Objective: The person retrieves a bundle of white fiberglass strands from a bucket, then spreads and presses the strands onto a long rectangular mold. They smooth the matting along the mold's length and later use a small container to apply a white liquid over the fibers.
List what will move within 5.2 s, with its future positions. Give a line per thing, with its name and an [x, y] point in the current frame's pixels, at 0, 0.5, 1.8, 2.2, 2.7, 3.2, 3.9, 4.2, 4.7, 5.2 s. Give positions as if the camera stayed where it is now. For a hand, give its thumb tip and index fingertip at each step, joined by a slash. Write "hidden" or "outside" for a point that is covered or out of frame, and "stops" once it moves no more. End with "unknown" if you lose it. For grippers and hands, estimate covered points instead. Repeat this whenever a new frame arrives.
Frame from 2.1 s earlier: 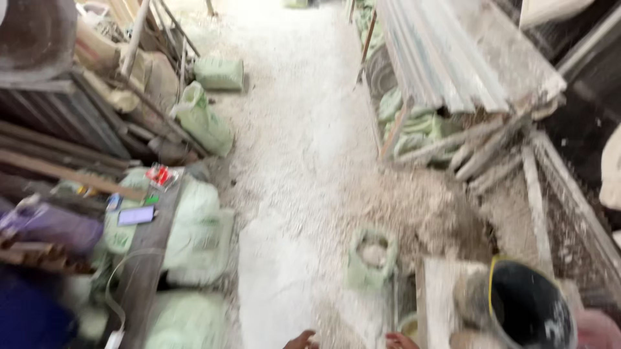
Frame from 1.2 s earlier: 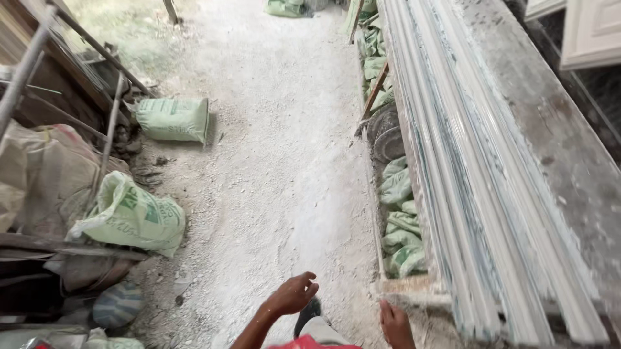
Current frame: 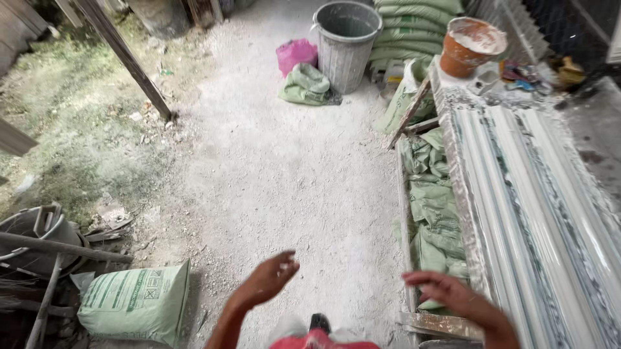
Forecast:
bundle of white fiberglass strands: hidden hidden [340, 66] [340, 66] [340, 66] [339, 65] outside outside outside outside
left hand: [295, 265]/[292, 254] [296, 152]/[293, 154] [351, 51]/[349, 56] [339, 67]/[332, 69] [344, 103]/[335, 97] [336, 94]/[336, 95] [348, 53]/[347, 52] [352, 31]/[353, 27] outside outside
right hand: [422, 289]/[411, 281] [367, 165]/[362, 173] [369, 39]/[368, 42] [369, 47]/[366, 44] [371, 65]/[367, 64] unknown

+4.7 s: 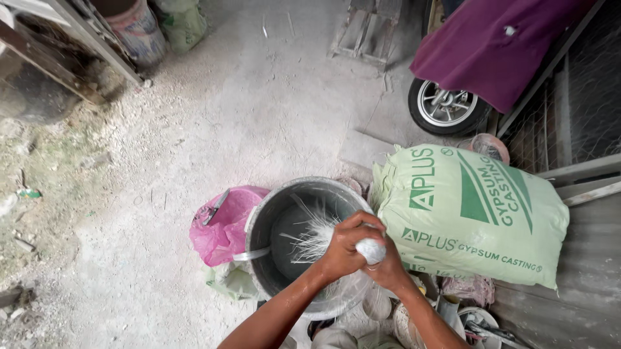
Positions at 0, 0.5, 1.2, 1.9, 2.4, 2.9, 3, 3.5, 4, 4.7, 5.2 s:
bundle of white fiberglass strands: [357, 250] [391, 259] [499, 211] outside hidden hidden hidden hidden hidden hidden hidden
left hand: [379, 248]/[385, 233] [378, 284]/[385, 239] [343, 257]/[337, 235] outside outside outside outside outside outside outside outside
right hand: [359, 259]/[362, 230] [373, 229]/[374, 210] [473, 186]/[486, 166] outside outside outside outside unknown

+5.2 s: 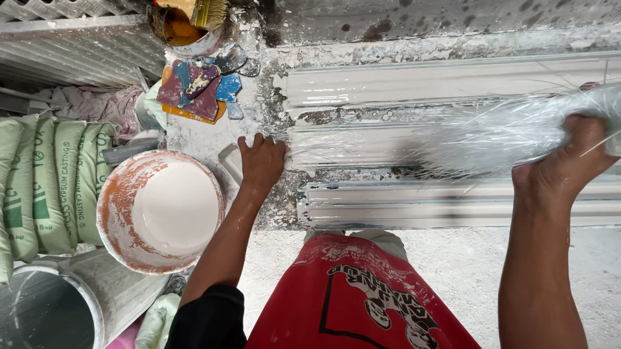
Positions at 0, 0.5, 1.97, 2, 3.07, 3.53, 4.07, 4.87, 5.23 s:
bundle of white fiberglass strands: [539, 131] [470, 125] outside outside outside outside outside outside outside
left hand: [282, 150]/[279, 153] [355, 157]/[362, 153] [368, 153]/[355, 151] [374, 153]/[360, 148] [422, 159]/[420, 150] [462, 159]/[465, 155] [498, 165]/[502, 163] [532, 154]/[514, 143] [544, 156]/[538, 153]
right hand: [568, 122]/[572, 116] [462, 127]/[478, 101] outside outside outside outside outside outside outside

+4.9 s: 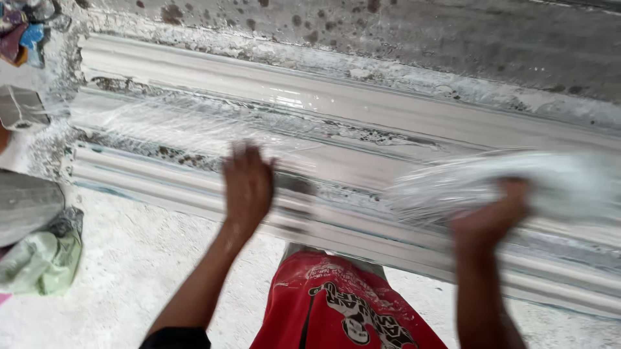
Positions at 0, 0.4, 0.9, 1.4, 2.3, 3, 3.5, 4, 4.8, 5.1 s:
bundle of white fiberglass strands: [505, 182] [561, 168] [568, 190] [574, 226] [592, 224] outside outside outside outside outside
left hand: [273, 163]/[259, 148] [301, 171]/[303, 168] [341, 183]/[342, 181] [369, 198]/[373, 195] [478, 234]/[472, 220] [470, 212]/[458, 214] [501, 232]/[494, 232] [527, 241]/[528, 237] [575, 246]/[581, 227] [589, 244]/[585, 241]
right hand: [525, 185]/[512, 177] [599, 180]/[575, 177] [575, 200]/[557, 200] [597, 236]/[596, 216] outside outside outside outside outside outside

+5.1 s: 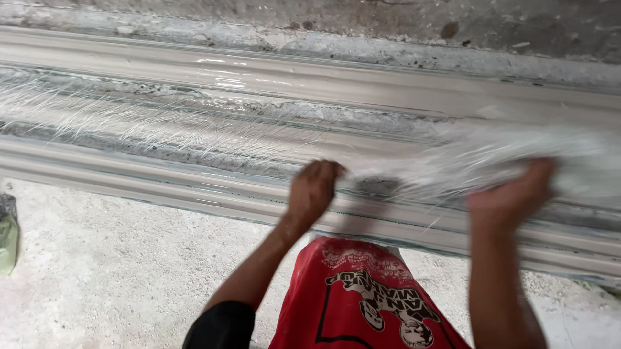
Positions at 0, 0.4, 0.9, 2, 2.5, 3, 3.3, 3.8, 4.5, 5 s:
bundle of white fiberglass strands: [514, 157] [473, 176] [510, 182] [602, 186] outside outside outside outside outside outside
left hand: [334, 171]/[338, 169] [382, 194]/[385, 194] [425, 205]/[425, 202] [508, 216]/[508, 216] [553, 224]/[555, 222] [595, 233]/[594, 212] [519, 187]/[505, 183] [567, 195]/[547, 187] outside [616, 193]/[604, 176]
right hand: [531, 163]/[525, 160] [490, 173]/[492, 164] [475, 177]/[514, 169] [620, 186]/[602, 183] outside outside outside outside outside outside

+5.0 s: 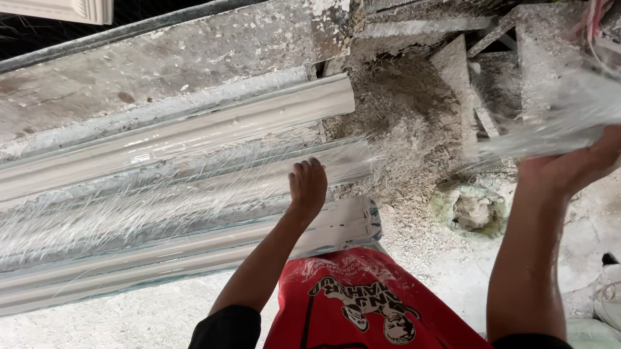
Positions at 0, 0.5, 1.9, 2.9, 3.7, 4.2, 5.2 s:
bundle of white fiberglass strands: [572, 121] [521, 110] [17, 320] outside outside outside outside
left hand: [329, 164]/[319, 154] [317, 180]/[321, 181] outside outside outside outside outside
right hand: [602, 127]/[585, 105] [545, 116]/[524, 105] outside outside outside outside outside

